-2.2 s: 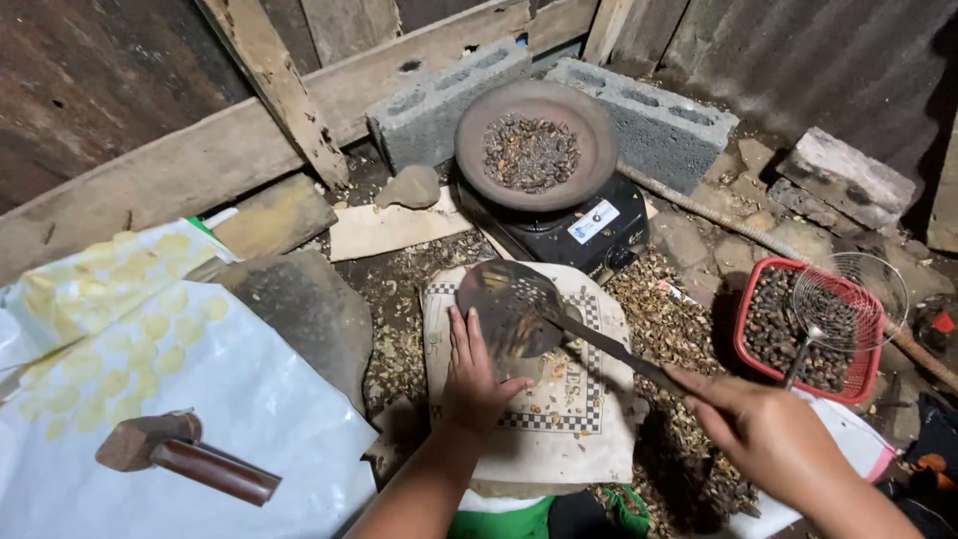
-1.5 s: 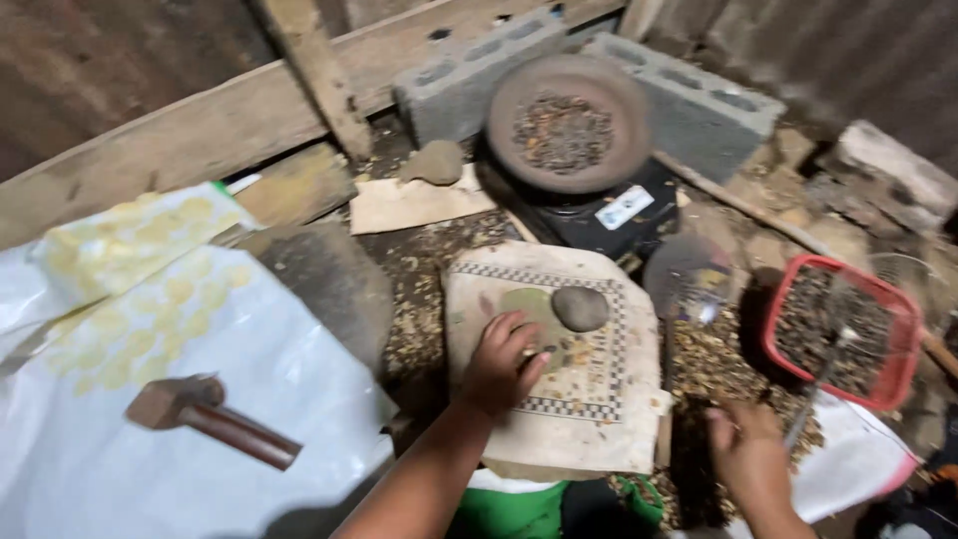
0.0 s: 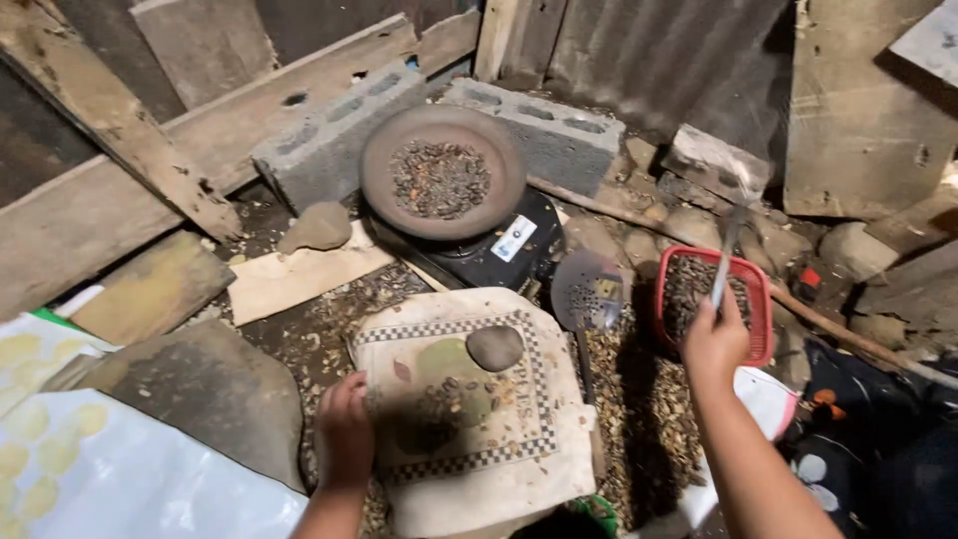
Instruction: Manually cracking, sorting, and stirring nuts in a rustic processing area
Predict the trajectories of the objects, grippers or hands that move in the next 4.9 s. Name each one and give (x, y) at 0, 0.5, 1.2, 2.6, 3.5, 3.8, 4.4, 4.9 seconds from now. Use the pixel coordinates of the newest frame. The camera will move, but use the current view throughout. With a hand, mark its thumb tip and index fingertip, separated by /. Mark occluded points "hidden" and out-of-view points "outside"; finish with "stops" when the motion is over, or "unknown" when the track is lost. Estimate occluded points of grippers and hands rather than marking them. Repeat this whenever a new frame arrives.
perforated metal ladle with wooden handle: (582, 325) (583, 326) (537, 141) (468, 142) (471, 173) stops
wire skimmer with steel handle: (730, 247) (748, 282) stops
round grey pounding stone: (494, 347) (494, 347) (494, 347) (494, 347) (472, 340) (524, 361) (496, 376) (461, 335)
left hand: (362, 393)/(367, 376) (452, 419)/(460, 397) (466, 424)/(445, 385) (458, 414)/(435, 376) (468, 405)/(449, 353) (470, 384)/(473, 377) (461, 373)/(460, 368) (442, 370)/(439, 362)
right hand: (703, 302)/(716, 283) (598, 419)/(606, 413) (596, 224)/(604, 207) (525, 227)/(522, 206) (481, 370)/(460, 326) (510, 380)/(511, 343) (494, 389)/(491, 359) (459, 353)/(456, 318)

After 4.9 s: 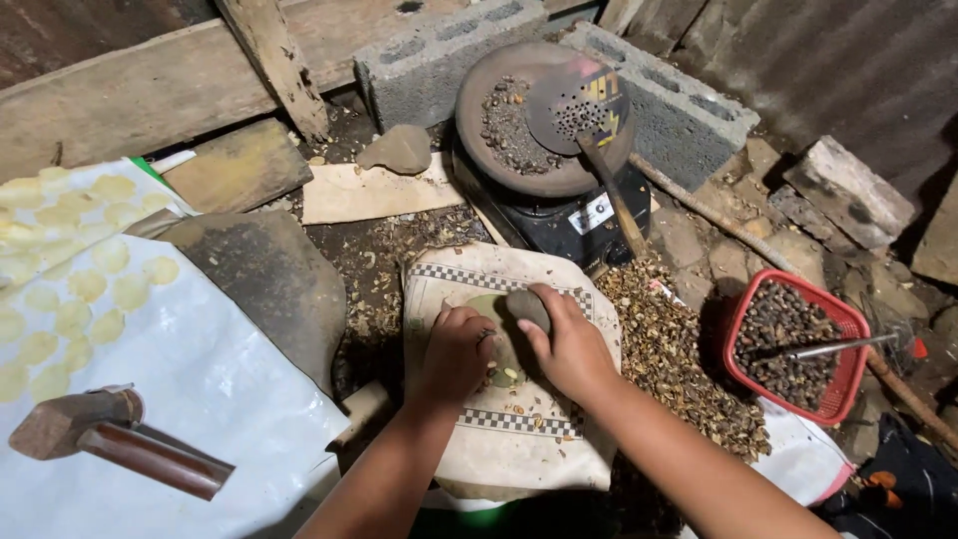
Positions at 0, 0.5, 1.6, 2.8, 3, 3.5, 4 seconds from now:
round grey pounding stone: (527, 310) (544, 318) (545, 342) (532, 325) (530, 330) (516, 309) (507, 332)
right hand: (523, 328)/(527, 292) (542, 335)/(548, 301) (659, 272)/(664, 275) (541, 347)/(535, 311) (537, 349)/(536, 312) (513, 330)/(517, 298) (515, 352)/(511, 320)

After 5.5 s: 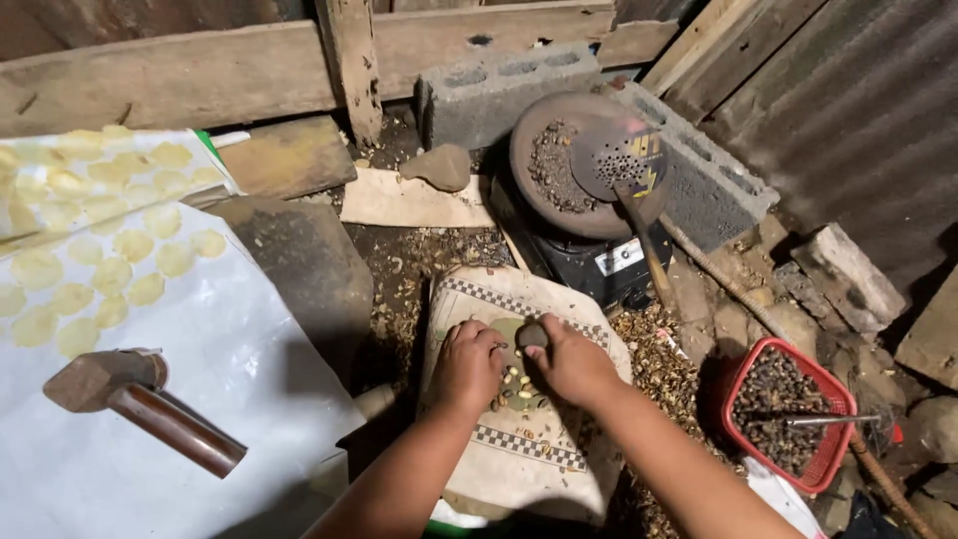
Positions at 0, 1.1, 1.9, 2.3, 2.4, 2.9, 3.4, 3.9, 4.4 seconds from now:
round grey pounding stone: (533, 338) (530, 345) (523, 336) (539, 355) (543, 355) (512, 335) (503, 355) (492, 346) (509, 349)
left hand: (497, 356)/(500, 347) (492, 366)/(501, 348) (493, 369)/(496, 359) (497, 349)/(508, 329) (492, 342)/(498, 324) (475, 343)/(475, 337) (474, 347)/(475, 339) (471, 350)/(473, 339) (485, 347)/(480, 343)
right hand: (531, 356)/(538, 328) (527, 368)/(519, 339) (524, 357)/(530, 323) (542, 369)/(550, 336) (544, 371)/(552, 338) (512, 360)/(515, 328) (512, 377)/(502, 344) (500, 365)/(496, 334) (517, 372)/(513, 342)

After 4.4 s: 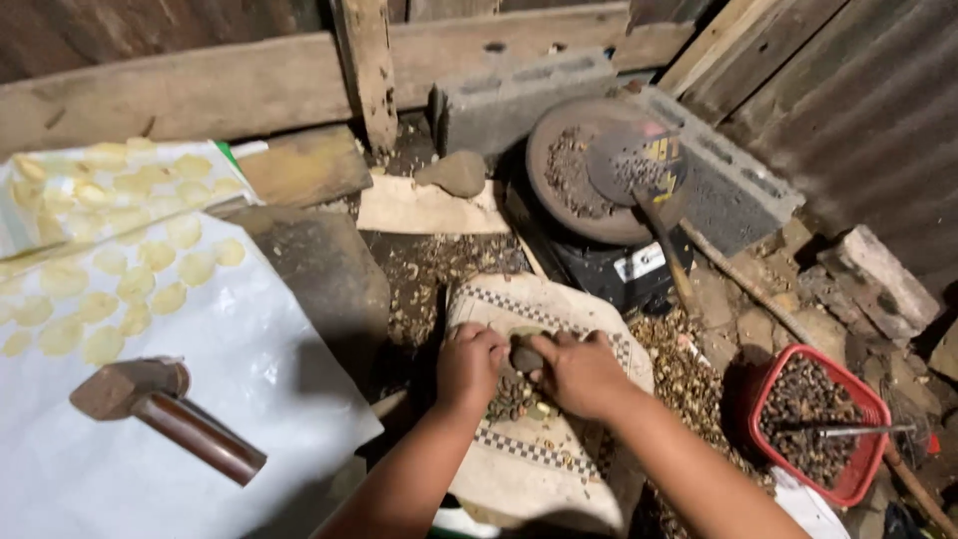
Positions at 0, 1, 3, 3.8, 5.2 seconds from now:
round grey pounding stone: (528, 356) (545, 350) (607, 371) stops
left hand: (504, 354)/(499, 349) (500, 385)/(490, 380) outside (502, 374)/(500, 374) (524, 425)/(529, 413)
right hand: (537, 379)/(533, 349) (550, 372)/(551, 338) (534, 352)/(537, 348) (555, 415)/(560, 402) (569, 406)/(567, 401)

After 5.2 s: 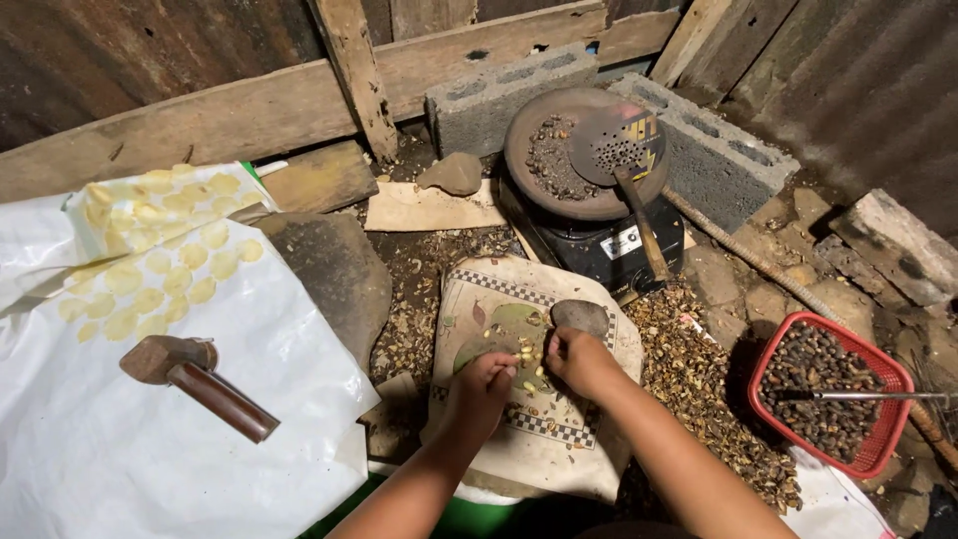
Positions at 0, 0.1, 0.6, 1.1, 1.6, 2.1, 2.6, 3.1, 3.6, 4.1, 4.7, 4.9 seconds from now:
round grey pounding stone: (579, 319) (579, 319) (579, 319) (579, 319) (579, 319) (579, 319) (579, 319) (579, 319) (579, 319) (579, 319) (567, 316) (535, 335)
handful of pale shelled kernels: hidden hidden (466, 396) hidden hidden hidden (476, 398) (471, 388) (478, 392) (478, 388) (458, 393) (443, 376)
left hand: (508, 375)/(514, 365) (512, 360)/(521, 363) (465, 365)/(473, 366) (510, 411)/(508, 408) (513, 402)/(502, 407) (516, 395)/(523, 384) (479, 364)/(484, 367) (472, 359)/(477, 362) (478, 365)/(487, 367) (480, 359)/(485, 365) (457, 363)/(464, 372) (438, 342)/(457, 315)
right hand: (552, 358)/(552, 355) (558, 356)/(561, 351) (505, 351)/(511, 364) (538, 344)/(551, 362) (545, 379)/(540, 367) (538, 363)/(539, 356) (519, 354)/(510, 345) (540, 345)/(542, 350) (526, 364)/(522, 354) (560, 339)/(556, 342) (570, 343)/(559, 297) (547, 363)/(520, 320)

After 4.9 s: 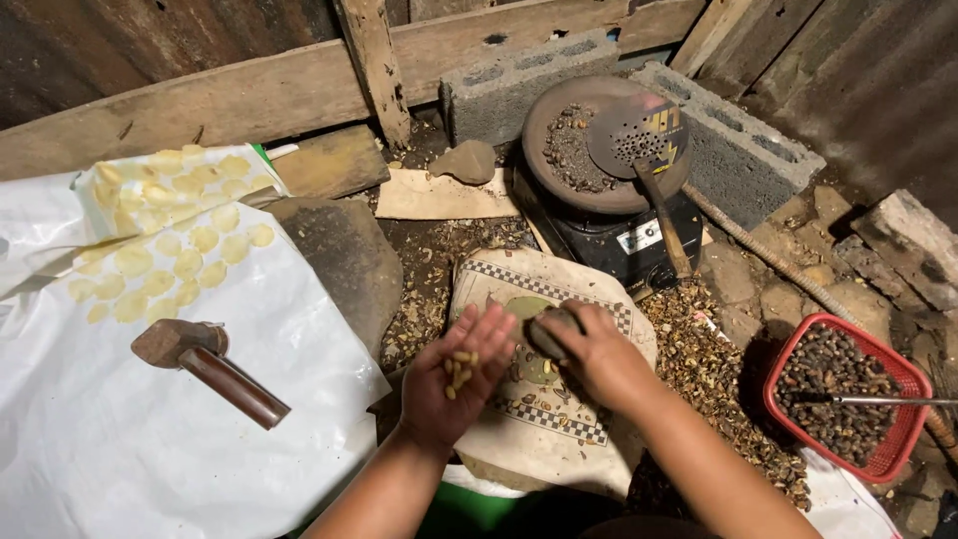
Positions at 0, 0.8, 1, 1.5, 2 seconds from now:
round grey pounding stone: (552, 332) (611, 335) (611, 335) (611, 335) hidden
handful of pale shelled kernels: (460, 371) (472, 384) (478, 398) (480, 392) (455, 325)
left hand: (456, 336)/(475, 309) (499, 362)/(493, 356) (475, 363)/(486, 365) (478, 363)/(487, 361) (439, 294)/(474, 276)
right hand: (563, 361)/(538, 317) (563, 350)/(545, 334) (553, 336)/(548, 332) (541, 368)/(545, 370) (465, 339)/(451, 316)

